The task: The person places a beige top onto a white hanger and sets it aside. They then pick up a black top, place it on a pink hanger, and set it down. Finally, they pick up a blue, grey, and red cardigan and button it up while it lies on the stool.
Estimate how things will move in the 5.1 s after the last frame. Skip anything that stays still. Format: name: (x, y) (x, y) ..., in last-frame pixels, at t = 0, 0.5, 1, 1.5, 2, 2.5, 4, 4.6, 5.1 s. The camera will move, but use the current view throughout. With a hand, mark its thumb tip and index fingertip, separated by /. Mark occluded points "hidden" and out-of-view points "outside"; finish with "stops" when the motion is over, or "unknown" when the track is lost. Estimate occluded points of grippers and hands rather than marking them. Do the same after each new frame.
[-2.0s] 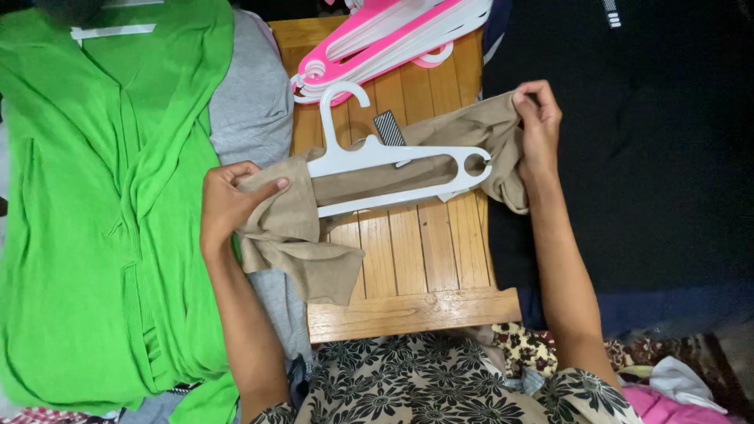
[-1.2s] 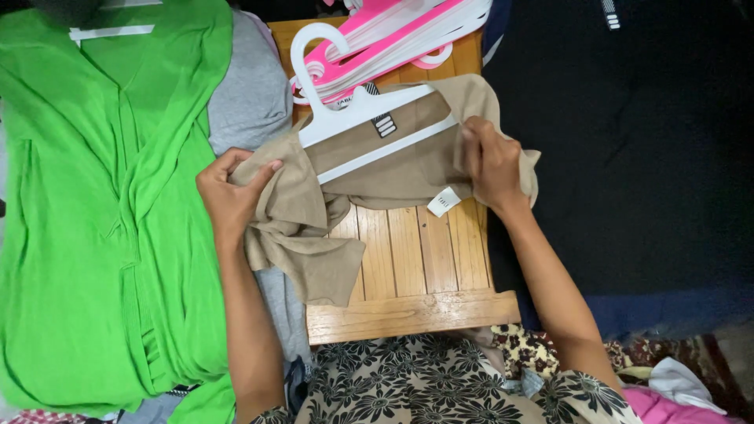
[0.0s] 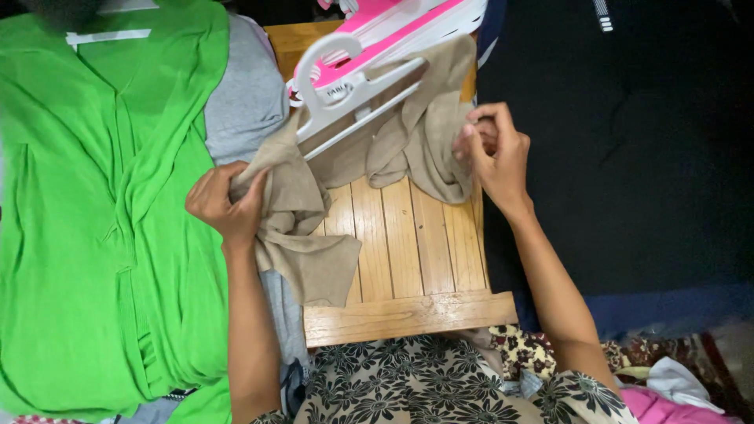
beige long-sleeved top: (359, 153) (373, 162) (384, 150) (379, 171) (375, 159) (322, 140) (333, 135) (332, 173) (180, 276)
white plastic hanger: (348, 104) (382, 138) (360, 117) (372, 148) (348, 124) (257, 77) (241, 112) (284, 127) (126, 234)
left hand: (269, 162)/(248, 170) (281, 172)/(281, 186) (270, 172)/(263, 174) (280, 175)/(267, 170) (264, 171)/(247, 169) (207, 150)/(191, 164) (195, 149)/(179, 162) (189, 198)/(174, 197) outside
right hand: (469, 126)/(471, 115) (478, 111)/(474, 108) (491, 121)/(495, 100) (528, 93)/(498, 111) (472, 118)/(526, 69) (417, 196)/(427, 193) (468, 116)/(465, 109) (451, 139)/(468, 92) (340, 191)/(335, 136)

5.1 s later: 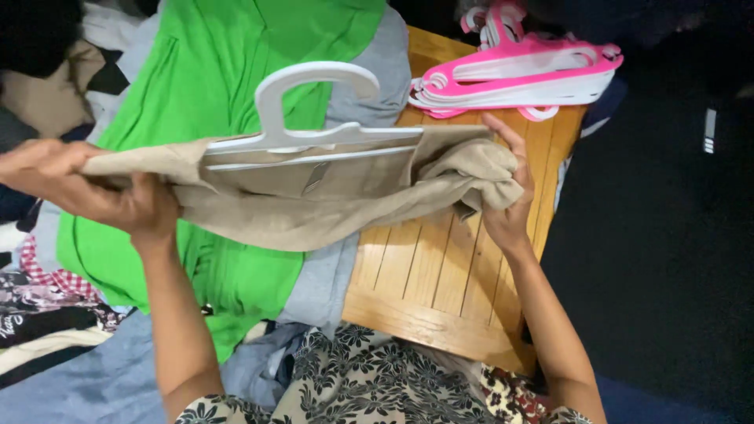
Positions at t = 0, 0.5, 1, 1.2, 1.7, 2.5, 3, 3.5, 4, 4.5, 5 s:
beige long-sleeved top: (318, 194) (240, 132) (276, 90) (283, 68) (293, 56) (247, 20) (250, 61) (225, 70) (233, 78) (253, 77) (267, 51)
white plastic hanger: (306, 139) (222, 39) (260, 6) outside outside outside stops
left hand: (123, 156)/(96, 169) (108, 21)/(83, 4) outside outside outside (225, 61)/(274, 77) (238, 107)/(244, 99) (153, 169)/(135, 150) (159, 183)/(159, 175) (293, 146)/(279, 104) (341, 73)/(316, 37)
right hand: (480, 180)/(490, 133) (363, 107)/(363, 98) (382, 44)/(380, 45) (383, 21)/(386, 23) (381, 31)/(395, 20) (311, 4)/outside (285, 128)/(287, 130) (334, 127)/(331, 140) (279, 194)/(274, 199) (364, 77)/(363, 62) (362, 24)/outside

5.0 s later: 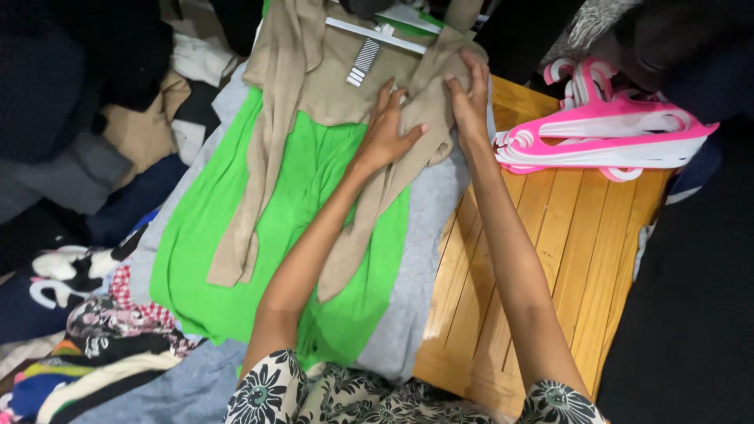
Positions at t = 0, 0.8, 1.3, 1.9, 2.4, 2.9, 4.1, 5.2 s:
left hand: (427, 128)/(405, 90) (417, 144)/(399, 132) (385, 98)/(383, 92) (383, 102)/(372, 101) (393, 95)/(385, 90) (378, 147)/(372, 145) (392, 113)/(398, 112) (349, 153)/(359, 142)
right hand: (450, 78)/(462, 52) (443, 133)/(449, 127) (450, 139)/(466, 120) (414, 155)/(427, 152) (406, 165)/(409, 151) (422, 164)/(415, 187) (391, 217)/(399, 205) (380, 275)/(378, 292)

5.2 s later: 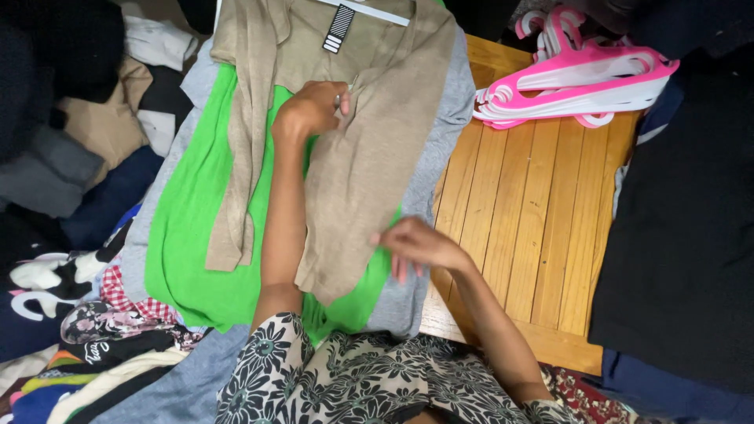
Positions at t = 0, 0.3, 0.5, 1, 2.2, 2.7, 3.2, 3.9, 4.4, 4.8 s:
beige long-sleeved top: (330, 77) (321, 77) (323, 76) (302, 81) stops
black sleeveless top: (689, 236) (689, 236) (689, 236) (689, 236) (689, 236) (712, 250) (685, 257) (609, 248) (531, 238) (523, 235)
left hand: (333, 127)/(342, 115) (385, 105)/(382, 57) (403, 116)/(385, 80) (413, 110)/(395, 68) (627, 197)/(609, 188) (693, 192)/(671, 181) (589, 197)/(594, 183) (562, 217)/(548, 207) (481, 192)/(469, 181) (482, 233)/(446, 197)
right hand: (382, 242)/(381, 260) (379, 177)/(399, 141) (370, 186)/(389, 147) (472, 213)/(471, 185) (662, 242)/(666, 250) (712, 253)/(703, 260) (711, 253)/(701, 260) (728, 256)/outside (688, 256)/(714, 235) (642, 252)/(639, 238)

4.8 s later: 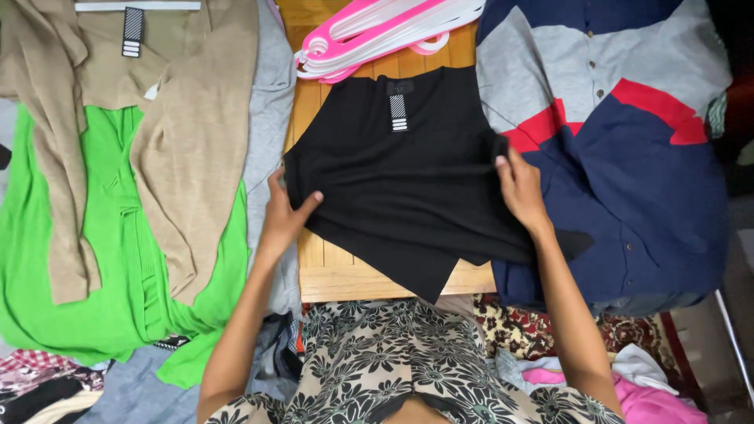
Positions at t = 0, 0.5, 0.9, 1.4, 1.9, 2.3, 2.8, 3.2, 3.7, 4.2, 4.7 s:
black sleeveless top: (401, 183) (405, 188) (403, 192) (400, 196) (394, 200) (394, 200) (394, 200) (394, 200) (397, 200) stops
pink plastic hanger: (377, 12) (377, 12) (377, 12) (377, 12) (393, 15) (394, 88) (396, 105) (395, 106) (435, 84) (448, 102) (443, 108)
left hand: (323, 191)/(286, 167) (307, 201)/(309, 181) (348, 144)/(331, 122) (361, 149)/(333, 121) (354, 164)/(331, 143) (350, 169)/(334, 145) (344, 162)/(324, 132) (341, 148)/(315, 130) (336, 144)/(312, 113) (310, 128)/(300, 114) (299, 121)/(296, 113)
right hand: (502, 163)/(498, 150) (522, 174)/(527, 164) (477, 118)/(480, 111) (403, 46)/(394, 15) (390, 41)/(386, 34) (371, 127)/(366, 114) (412, 119)/(417, 112) (428, 123)/(437, 111) (465, 102)/(482, 89) (480, 116)/(497, 100) (476, 120)/(491, 105)

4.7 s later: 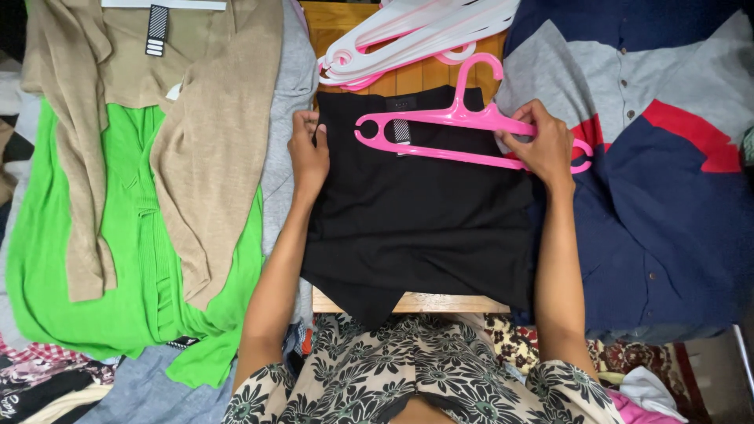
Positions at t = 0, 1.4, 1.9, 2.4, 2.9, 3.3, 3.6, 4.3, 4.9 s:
pink plastic hanger: (465, 119) (457, 116) (435, 114) (429, 105) (419, 125) (420, 124) (400, 91) (389, 81) (383, 83)
left hand: (318, 126)/(316, 118) (319, 113)/(317, 103) (358, 141)/(345, 98) (335, 119)/(328, 115) (360, 125)/(358, 104) (365, 130)/(355, 123) (341, 117)/(327, 113) (337, 115)/(320, 110) (331, 115)/(306, 111)
right hand: (500, 135)/(516, 120) (495, 137)/(510, 122) (467, 132)/(484, 117) (461, 125)/(480, 113) (451, 135)/(469, 123) (454, 133)/(473, 123) (475, 119)/(489, 105) (447, 137)/(462, 142) (485, 133)/(476, 118)

